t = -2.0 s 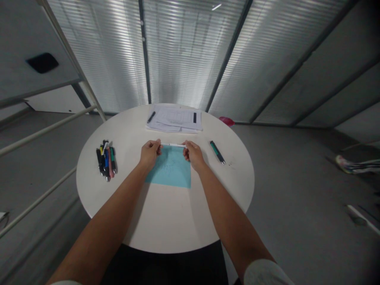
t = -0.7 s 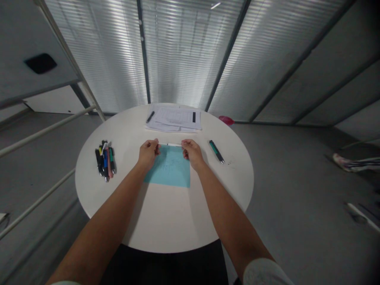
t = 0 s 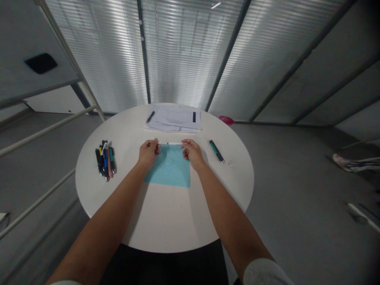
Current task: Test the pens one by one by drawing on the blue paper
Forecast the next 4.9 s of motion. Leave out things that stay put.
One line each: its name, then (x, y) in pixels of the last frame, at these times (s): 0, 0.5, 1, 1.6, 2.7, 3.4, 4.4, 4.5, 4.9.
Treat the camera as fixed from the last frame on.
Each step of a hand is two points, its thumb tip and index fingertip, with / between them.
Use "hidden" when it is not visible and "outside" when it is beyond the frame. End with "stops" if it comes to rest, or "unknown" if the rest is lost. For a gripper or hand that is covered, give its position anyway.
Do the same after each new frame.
white pen (main barrel): (176, 144) (176, 143) (177, 144) (177, 144) (186, 145) (186, 145) (184, 145) stops
white pen tip section: (161, 143) (162, 143) (162, 143) (161, 144) (158, 141) (160, 142) (153, 142) (153, 141) (160, 143)
left hand: (159, 138)/(156, 144) (159, 139)/(156, 144) (158, 139)/(156, 144) (158, 138)/(156, 144) (155, 138)/(152, 142) (157, 139)/(154, 143) (149, 138)/(147, 142) (149, 138)/(147, 142) (156, 140)/(155, 143)
right hand: (183, 143)/(183, 142) (183, 143)/(183, 142) (183, 145)/(184, 142) (182, 144)/(183, 142) (190, 138)/(191, 143) (189, 145)/(188, 143) (182, 144)/(182, 146) (182, 145)/(182, 147) (183, 150)/(182, 150)

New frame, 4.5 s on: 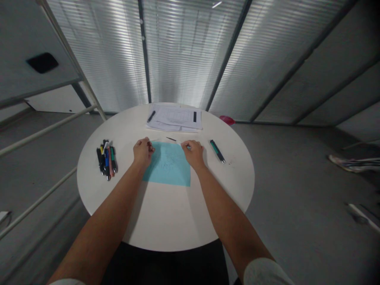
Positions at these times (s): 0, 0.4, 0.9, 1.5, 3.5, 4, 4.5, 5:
white pen tip section: (154, 141) (161, 142) (164, 145) (167, 149) (165, 157) stops
thin black ink refill: (172, 139) (170, 145) (169, 147) (170, 144) (166, 149) stops
left hand: (150, 137)/(148, 141) (157, 140)/(155, 142) (162, 141)/(161, 144) (164, 149)/(165, 146) (152, 147)/(156, 145) (154, 148)/(158, 147) stops
right hand: (183, 144)/(183, 146) (183, 149)/(182, 150) (182, 150)/(180, 147) (184, 151)/(180, 148) (187, 147)/(186, 147) (189, 142)/(189, 138) (186, 146)/(183, 146) (177, 150)/(179, 150)

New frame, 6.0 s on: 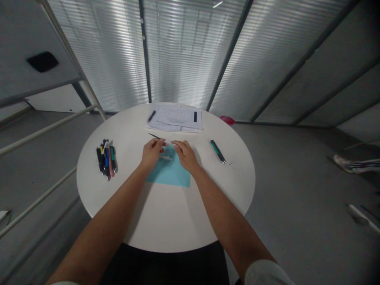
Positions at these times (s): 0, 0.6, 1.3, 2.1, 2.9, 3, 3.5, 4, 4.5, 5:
white pen tip section: (166, 157) (166, 157) (166, 157) (166, 156) (161, 143) (161, 142) (163, 141) (163, 141) (163, 142) (160, 140)
thin black ink refill: (156, 137) (157, 138) (164, 141) (177, 137) (169, 142) (171, 143) (173, 142) (171, 143) stops
left hand: (164, 139)/(165, 144) (166, 141)/(166, 146) (171, 147)/(171, 149) (166, 154)/(165, 152) (166, 143)/(165, 142) (165, 143)/(164, 143) (160, 142)/(160, 143) (158, 141)/(158, 142) (159, 143)/(158, 143) (164, 141)/(164, 142)
right hand: (176, 147)/(171, 143) (174, 148)/(170, 146) (173, 148)/(172, 144) (181, 143)/(181, 141) (176, 146)/(171, 144) (176, 146)/(172, 144) (176, 146)/(173, 141) (176, 147)/(171, 141) stops

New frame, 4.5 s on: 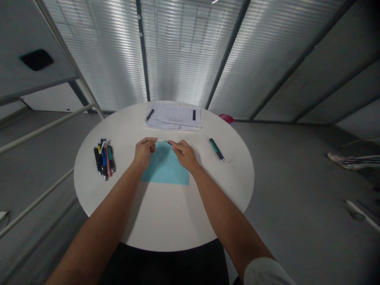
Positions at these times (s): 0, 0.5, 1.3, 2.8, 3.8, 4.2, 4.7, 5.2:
left hand: (157, 141)/(157, 141) (162, 139)/(162, 141) (167, 142)/(167, 146) (164, 140)/(163, 141) (159, 135)/(158, 137) (164, 139)/(163, 140) stops

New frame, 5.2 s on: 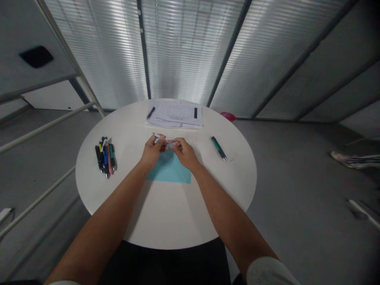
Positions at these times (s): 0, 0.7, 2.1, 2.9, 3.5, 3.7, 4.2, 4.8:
right hand: (172, 146)/(172, 143) (174, 147)/(173, 144) (172, 148)/(173, 145) (171, 147)/(173, 145) (173, 145)/(174, 151) (171, 147)/(173, 147) stops

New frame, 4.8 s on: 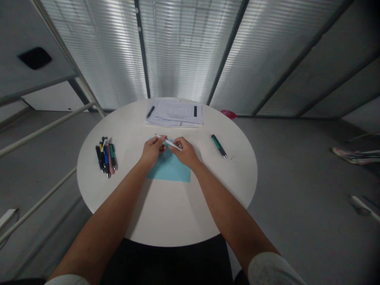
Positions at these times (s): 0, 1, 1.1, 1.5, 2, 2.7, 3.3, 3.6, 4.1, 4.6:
white pen (main barrel): (172, 144) (178, 138) (179, 137) (182, 140) (191, 140) (189, 142) (196, 138) (196, 139) (191, 142) (192, 141)
white pen tip section: (160, 137) (165, 139) (167, 141) (170, 144) (180, 145) (182, 145) (185, 141) (184, 142) (183, 146) (185, 146)
left hand: (166, 137)/(167, 139) (169, 140)/(169, 138) (172, 143)/(171, 138) (173, 146)/(175, 143) (159, 150)/(165, 147) stops
right hand: (171, 146)/(173, 144) (185, 133)/(183, 136) (194, 129)/(186, 133) (197, 131)/(187, 136) (208, 129)/(197, 138) (199, 129)/(198, 137) (186, 136)/(191, 135) (192, 133)/(188, 134) (183, 141)/(181, 146) (185, 141)/(184, 146)

